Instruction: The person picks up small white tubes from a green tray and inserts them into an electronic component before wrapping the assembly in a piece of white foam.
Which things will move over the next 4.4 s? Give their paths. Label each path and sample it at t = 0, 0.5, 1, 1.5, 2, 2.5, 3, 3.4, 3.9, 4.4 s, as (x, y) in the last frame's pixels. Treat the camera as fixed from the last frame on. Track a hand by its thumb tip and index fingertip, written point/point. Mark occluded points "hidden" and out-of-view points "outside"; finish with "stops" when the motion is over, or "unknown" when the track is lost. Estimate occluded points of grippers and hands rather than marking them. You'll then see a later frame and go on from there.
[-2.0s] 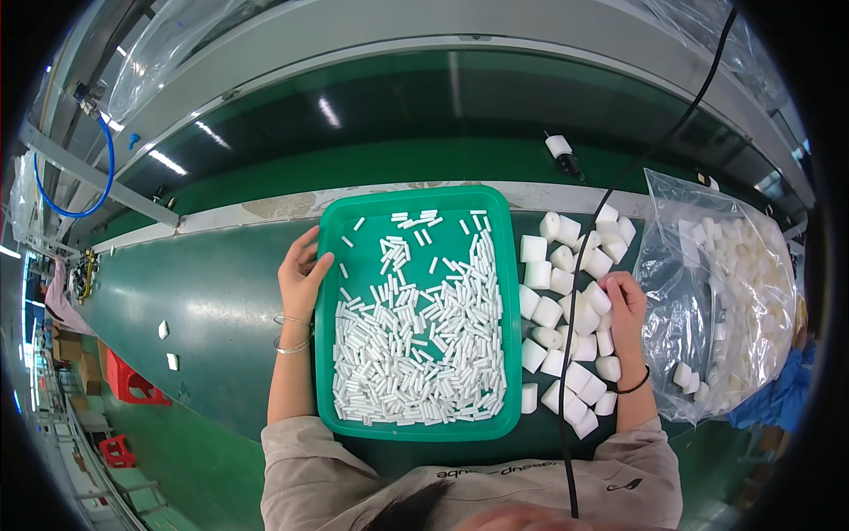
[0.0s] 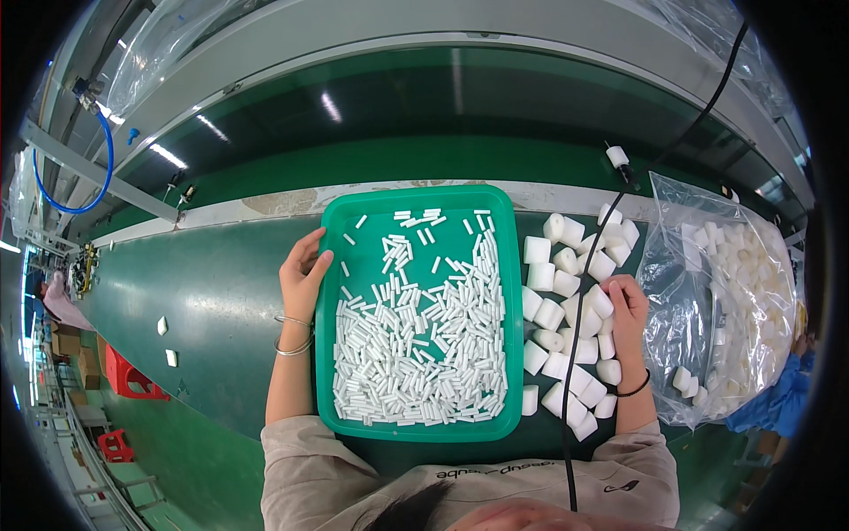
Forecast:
black electronic component with circuit board: (188, 194) (188, 194) (188, 194) (188, 194) (254, 149) (454, 411) (431, 335) (430, 312) (439, 317) (440, 325)
right hand: (614, 280)/(608, 286) (614, 282)/(608, 286) (635, 280)/(619, 288) (694, 281)/(677, 274) (626, 244)/(628, 209) (478, 315)/(483, 279) (477, 320)/(472, 303) (487, 317)/(487, 263) (478, 319)/(484, 265) (487, 319)/(485, 304)

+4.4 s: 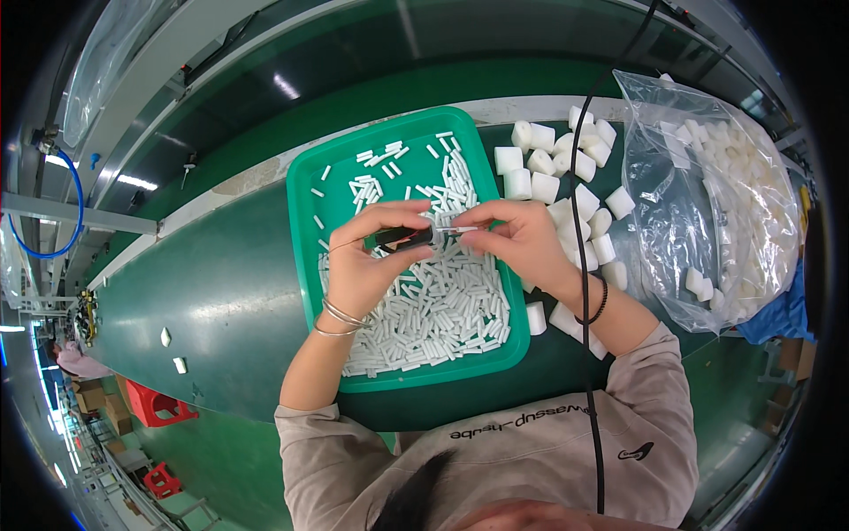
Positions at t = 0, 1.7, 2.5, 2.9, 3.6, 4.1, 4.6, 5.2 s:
black electronic component with circuit board: (405, 238) (380, 221) (365, 222) (376, 236) (396, 248) (405, 206) (391, 62) (391, 62)
black electronic component with circuit board: (191, 159) (191, 159) (191, 159) (191, 159) (191, 159) (191, 159) (287, 85) (307, 115)
white foam piece: (517, 183) (517, 183) (510, 166) (456, 226) (453, 238) (453, 214) (413, 56) (413, 56)
small white tube: (454, 230) (441, 221) (435, 212) (447, 217) hidden hidden hidden hidden
left hand: (430, 249)/(421, 200) (416, 225)/(384, 174) (404, 221)/(389, 193) (416, 241)/(397, 210) (444, 257)/(423, 227) (436, 221)/(427, 196) (311, 71)/(289, 74) (321, 108)/(310, 81)
right hand: (468, 236)/(462, 222) (513, 187)/(524, 165) (520, 175)/(520, 150) (473, 231)/(470, 199) (468, 252)/(485, 220) (466, 243)/(475, 202) (452, 312)/(446, 305) (455, 273)/(433, 257)

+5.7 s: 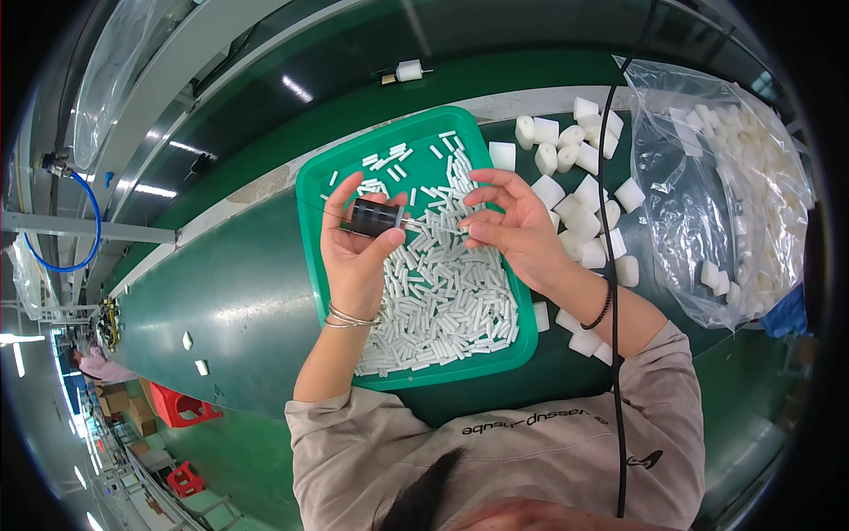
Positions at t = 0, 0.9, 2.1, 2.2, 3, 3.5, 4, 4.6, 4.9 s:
black electronic component with circuit board: (374, 218) (426, 248) (409, 237) (412, 236) (379, 226) (374, 228) (404, 232) (416, 244) (406, 238)
white foam piece: (503, 155) (503, 155) (503, 155) (503, 155) (523, 152) (474, 193) (461, 223) (465, 233) (457, 222)
small white tube: (463, 232) (465, 233) (455, 238) (455, 239) (437, 213) (429, 213) hidden hidden hidden
left hand: (406, 232)/(358, 174) (445, 254)/(441, 225) (442, 248)/(423, 218) (444, 248)/(425, 219) (420, 231)/(398, 206) (404, 240)/(382, 212) (432, 248)/(411, 219) (453, 256)/(437, 224) (450, 246)/(427, 209)
right hand: (477, 224)/(473, 173) (485, 224)/(492, 182) (478, 238)/(475, 227) (478, 239)/(475, 225) (530, 155)/(524, 136) (489, 199)/(478, 157) (478, 236)/(476, 186) (470, 256)/(490, 219) (470, 236)/(471, 196)

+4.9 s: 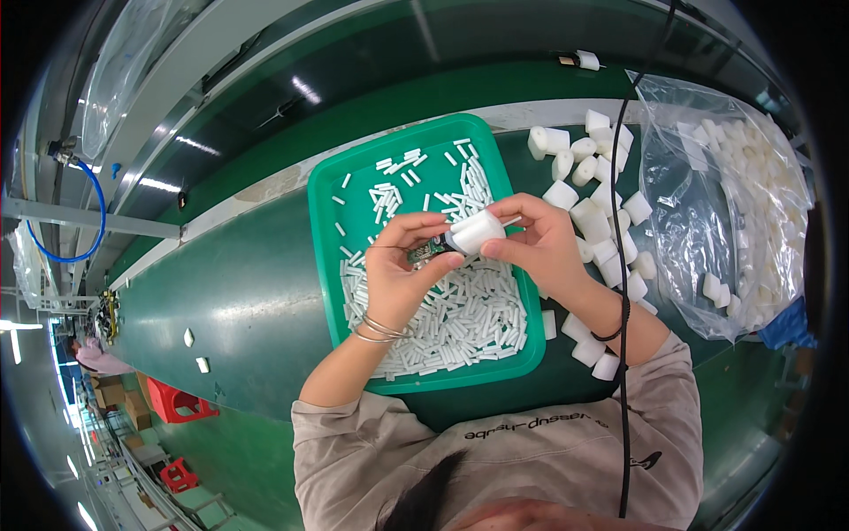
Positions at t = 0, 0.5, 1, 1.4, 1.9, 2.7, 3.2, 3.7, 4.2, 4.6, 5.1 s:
black electronic component with circuit board: (430, 247) (347, 100) (370, 96) stops
black electronic component with circuit board: (285, 109) (285, 109) (311, 88) (336, 102) (390, 239) (403, 255) (434, 272) (406, 262) (393, 259) (397, 272) (406, 280)
white foam piece: (476, 232) (376, 91) (391, 84) stops
white foam piece: (537, 142) (537, 142) (537, 142) (537, 142) (537, 142) (537, 142) (537, 142) (537, 146) (538, 150) (473, 244) (473, 254)
small white tube: hidden hidden hidden (458, 258) (463, 252) (470, 242) (470, 259) (461, 237) (451, 227) (453, 240) hidden
left hand: (463, 254)/(441, 217) (361, 109)/(347, 102) (328, 99)/(315, 97) (331, 127)/(312, 120) (405, 233)/(388, 200) (428, 247)/(386, 211) (458, 272)/(442, 237) (442, 253)/(424, 226) (425, 245)/(413, 224) (434, 265)/(409, 234) (447, 272)/(422, 237)
right hand: (484, 245)/(485, 206) (466, 290)/(456, 239) (475, 301)/(456, 285) (473, 254)/(460, 247) (471, 253)/(458, 246) (482, 243)/(473, 233) (491, 261)/(487, 246) (525, 129)/(541, 118) (540, 149)/(541, 131) (483, 251)/(477, 220) (491, 257)/(490, 223)

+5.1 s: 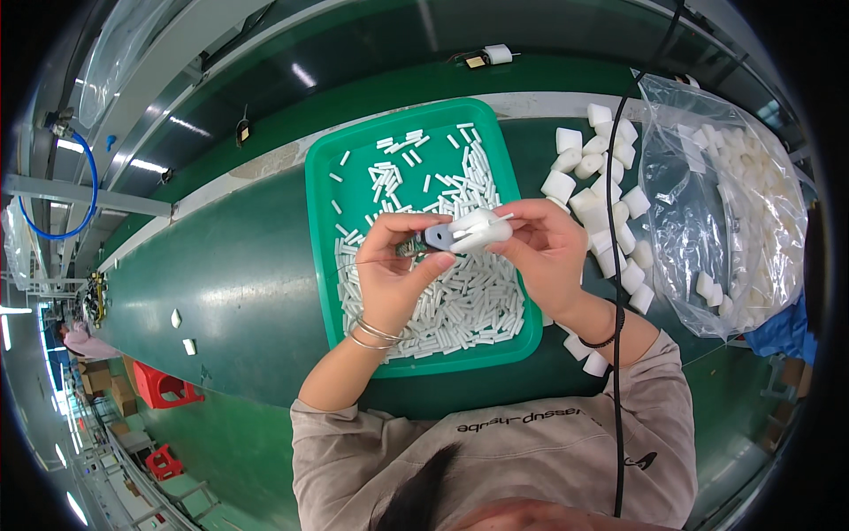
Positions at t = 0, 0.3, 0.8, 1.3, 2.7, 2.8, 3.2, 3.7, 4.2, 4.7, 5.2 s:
black electronic component with circuit board: (427, 240) (427, 252) (420, 243) (345, 98) (360, 87) stops
black electronic component with circuit board: (243, 130) (243, 130) (243, 130) (243, 130) (399, 229) (398, 231) (398, 233) (426, 251) (418, 259) (409, 237) (409, 230)
white foam piece: (480, 231) (482, 244) (471, 229) (372, 87) (380, 79) stops
white foam piece: (557, 187) (557, 187) (557, 187) (557, 187) (557, 187) (557, 187) (557, 187) (557, 187) (557, 187) (526, 197) (492, 209)
small white tube: hidden hidden hidden hidden (471, 209) (471, 211) (463, 219) (461, 237) (456, 256) (449, 227) (440, 216)
left hand: (450, 251)/(426, 215) (462, 265)/(440, 226) (464, 257)/(449, 218) (365, 96)/(355, 86) (420, 230)/(409, 200) (421, 232)/(412, 202) (420, 236)/(416, 208) (443, 257)/(441, 215) (443, 262)/(441, 244) (429, 245)/(430, 221) (419, 240)/(412, 208)
right hand: (495, 237)/(496, 203) (486, 256)/(499, 211) (487, 243)/(506, 203) (453, 262)/(446, 231) (483, 220)/(475, 199) (484, 223)/(475, 204) (481, 223)/(473, 204) (475, 237)/(478, 226) (471, 260)/(471, 246) (569, 211)/(547, 198) (503, 221)/(494, 187)

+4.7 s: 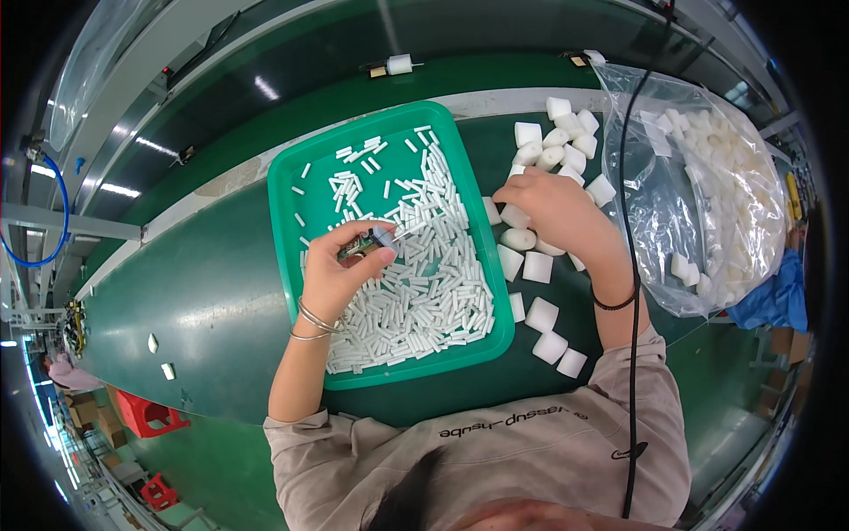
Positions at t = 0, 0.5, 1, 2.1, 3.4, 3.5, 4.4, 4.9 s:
black electronic component with circuit board: (367, 243) (366, 236) (368, 244) (357, 243) (292, 110) stops
black electronic component with circuit board: (187, 153) (187, 153) (187, 153) (187, 153) (251, 116) (253, 116) (339, 239) (338, 241)
white foam piece: (486, 202) (447, 207) (413, 235) (404, 232) (308, 89) stops
small white tube: hidden hidden hidden hidden (400, 268) (400, 268) (427, 219) (432, 214)
left hand: (391, 250)/(391, 226) (380, 245)/(371, 214) (395, 255)/(383, 224) (393, 247)/(379, 220) (251, 114)/(250, 102) (254, 115)/(253, 102) (366, 247)/(343, 217) (369, 248)/(342, 220)
right hand: (532, 205)/(508, 194) (463, 220)/(451, 186) (428, 249)/(433, 199) (421, 248)/(420, 212) (408, 269)/(403, 262) (408, 268)/(403, 261) (427, 224)/(420, 217) (434, 217)/(427, 209)

